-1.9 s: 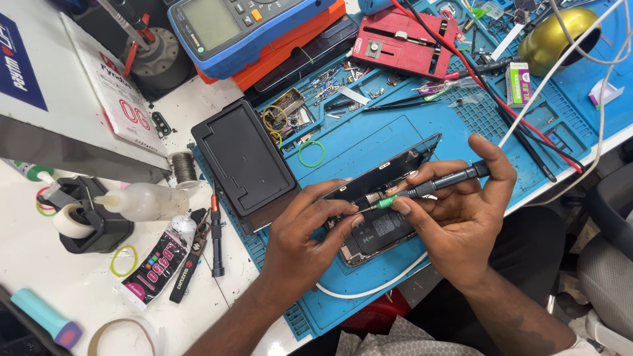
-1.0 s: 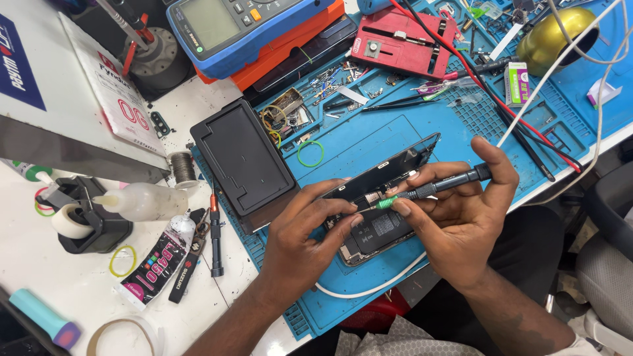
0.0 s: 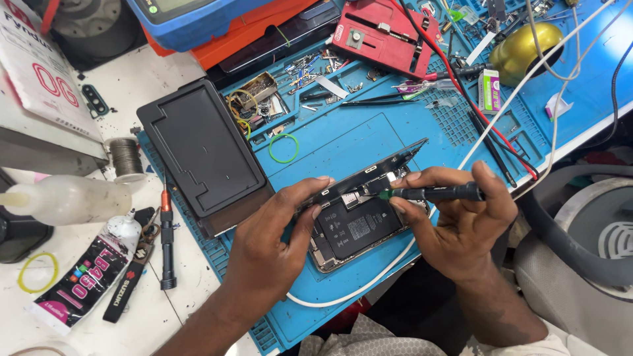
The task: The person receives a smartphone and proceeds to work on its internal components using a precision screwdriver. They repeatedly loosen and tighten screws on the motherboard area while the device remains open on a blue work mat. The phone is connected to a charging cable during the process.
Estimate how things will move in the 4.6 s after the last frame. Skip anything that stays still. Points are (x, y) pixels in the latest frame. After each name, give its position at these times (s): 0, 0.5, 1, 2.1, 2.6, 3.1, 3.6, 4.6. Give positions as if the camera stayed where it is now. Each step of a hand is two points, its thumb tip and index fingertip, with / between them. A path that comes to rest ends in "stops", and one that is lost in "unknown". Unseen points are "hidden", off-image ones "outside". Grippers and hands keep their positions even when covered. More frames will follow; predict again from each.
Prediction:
black precision screwdriver with green collar: (431, 193) (417, 188) (402, 192) (389, 194) (393, 184) (388, 182) (407, 178) (504, 125)
left hand: (320, 210)/(322, 178) (320, 212)/(324, 181) (318, 210)/(318, 179) (318, 209)/(317, 178) (319, 208)/(318, 178) (318, 208)/(317, 177) (317, 207)/(314, 176) (304, 206)/(297, 178)
right hand: (400, 203)/(479, 170) (392, 197)/(460, 165) (384, 202)/(435, 171) (372, 194)/(409, 159) (376, 192)/(412, 149) (378, 192)/(404, 148) (391, 189)/(442, 140) (480, 137)/(556, 95)

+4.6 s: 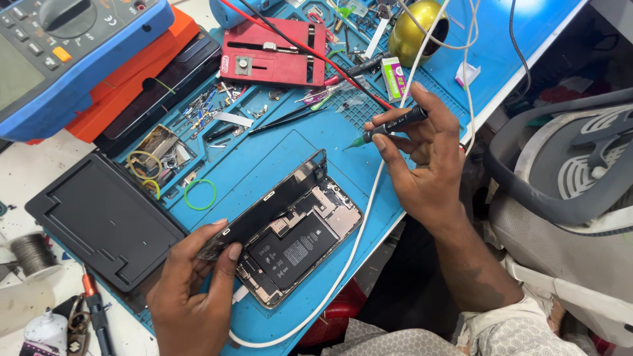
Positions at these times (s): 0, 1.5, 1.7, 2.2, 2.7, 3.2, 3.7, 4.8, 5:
black precision screwdriver with green collar: (390, 127) (390, 184) (389, 188) (394, 177) (389, 174) (397, 158) (418, 140) (386, 118) (386, 117)
right hand: (377, 140)/(418, 93) (350, 187)/(342, 157) (347, 190)/(339, 161) (355, 172)/(342, 157) (349, 174)/(335, 151) (376, 155)/(354, 139) (389, 150)/(392, 127) (367, 137)/(409, 90) (366, 136)/(408, 90)

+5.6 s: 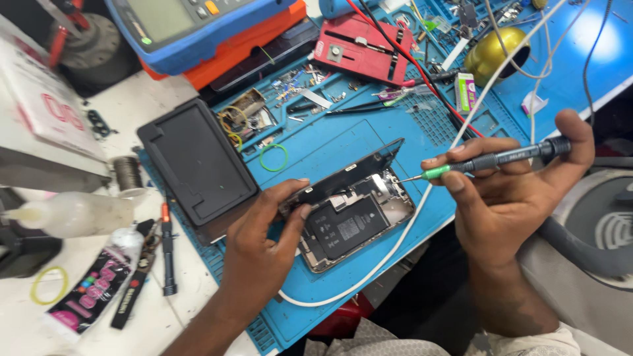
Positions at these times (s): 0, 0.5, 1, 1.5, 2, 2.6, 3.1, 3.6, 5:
black precision screwdriver with green collar: (490, 160) (381, 157) (375, 163) (383, 163) (386, 162) (394, 163) (391, 164) stops
opened smartphone with hinged display: (348, 212) (339, 225) stops
left hand: (307, 212)/(302, 183) (306, 213)/(304, 192) (290, 205)/(299, 190) (278, 184)/(281, 165) (308, 195)/(309, 169) (310, 191)/(305, 177) (311, 190)/(303, 176) (311, 190)/(304, 177) (302, 235)/(276, 156)
right hand: (449, 170)/(557, 128) (347, 177)/(422, 117) (346, 180)/(412, 131) (353, 177)/(426, 127) (354, 176)/(433, 130) (358, 174)/(442, 131) (355, 175)/(438, 130) (355, 176)/(437, 129) (354, 176)/(435, 124)

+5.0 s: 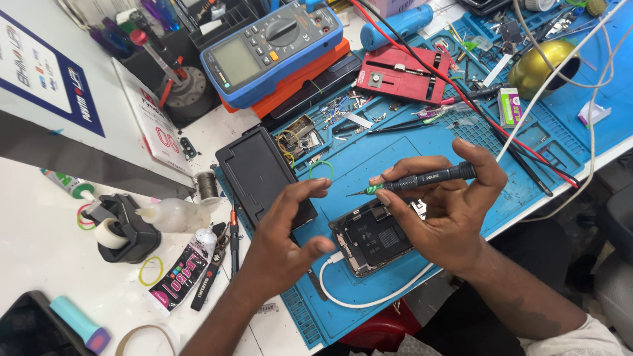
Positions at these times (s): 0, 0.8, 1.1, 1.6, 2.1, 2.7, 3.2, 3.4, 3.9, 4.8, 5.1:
black precision screwdriver with green collar: (415, 181) (440, 180) (503, 192) (465, 199) (446, 194) (437, 192) (417, 192) (413, 192) (415, 189) (417, 186) (420, 187)
opened smartphone with hinged display: (373, 235) (374, 228) (376, 217) (368, 213) (362, 212) (361, 212) (364, 215) stops
left hand: (342, 242)/(322, 179) (344, 222)/(344, 199) (342, 219)/(343, 200) (341, 216)/(343, 195) (339, 215)/(340, 198) (338, 212)/(341, 196) (340, 214)/(341, 197) stops
right hand: (388, 195)/(451, 148) (405, 197)/(490, 141) (463, 195)/(592, 168) (435, 202)/(511, 174) (423, 200)/(484, 160) (416, 202)/(462, 161) (402, 203)/(425, 159) (404, 206)/(423, 156) (405, 201)/(425, 155) (410, 196)/(428, 145) (411, 195)/(431, 148)

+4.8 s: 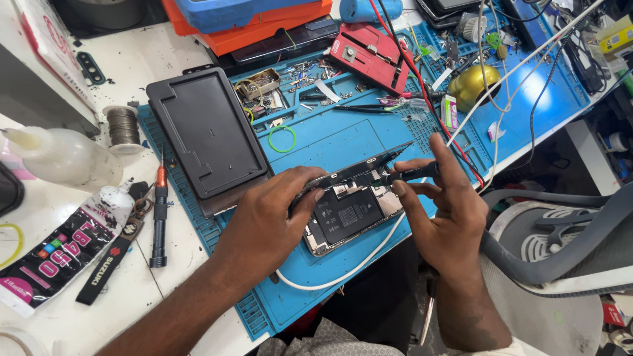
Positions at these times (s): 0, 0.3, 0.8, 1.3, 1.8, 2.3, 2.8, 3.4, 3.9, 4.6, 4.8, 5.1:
black precision screwdriver with green collar: (411, 174) (415, 177) (417, 173) (416, 172) (414, 170) (437, 173) (469, 154) (475, 144) (477, 145) (480, 121) (477, 117) (478, 115)
left hand: (318, 197)/(321, 179) (319, 197)/(320, 179) (320, 195)/(321, 176) (318, 195)/(320, 177) (319, 194)/(322, 176) (322, 195)/(322, 173) (320, 195)/(319, 173) (309, 199)/(307, 181) (319, 195)/(318, 176) stops
right hand: (397, 183)/(438, 135) (398, 182)/(441, 138) (400, 179)/(448, 132) (402, 179)/(447, 133) (396, 179)/(446, 128) (414, 181)/(481, 137) (453, 162)/(523, 125) (447, 154)/(513, 123) (455, 150)/(528, 120) (466, 122)/(524, 85) (464, 116)/(521, 80) (464, 115)/(523, 80)

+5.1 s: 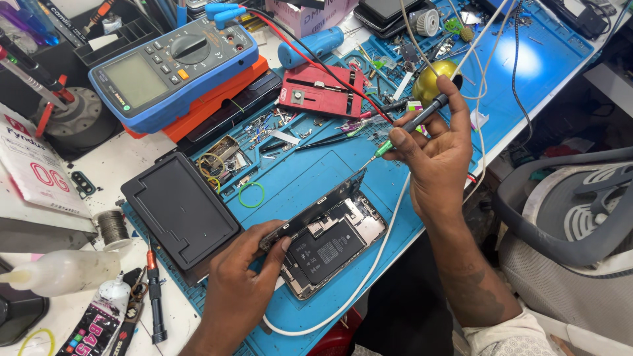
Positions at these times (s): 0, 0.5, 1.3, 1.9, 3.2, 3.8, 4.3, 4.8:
black precision screwdriver with green collar: (410, 126) (396, 157) (386, 187) hidden (379, 194) (378, 198) (378, 197) (355, 203)
right hand: (394, 131)/(443, 79) (371, 174)/(435, 116) (370, 200)/(404, 163) unknown

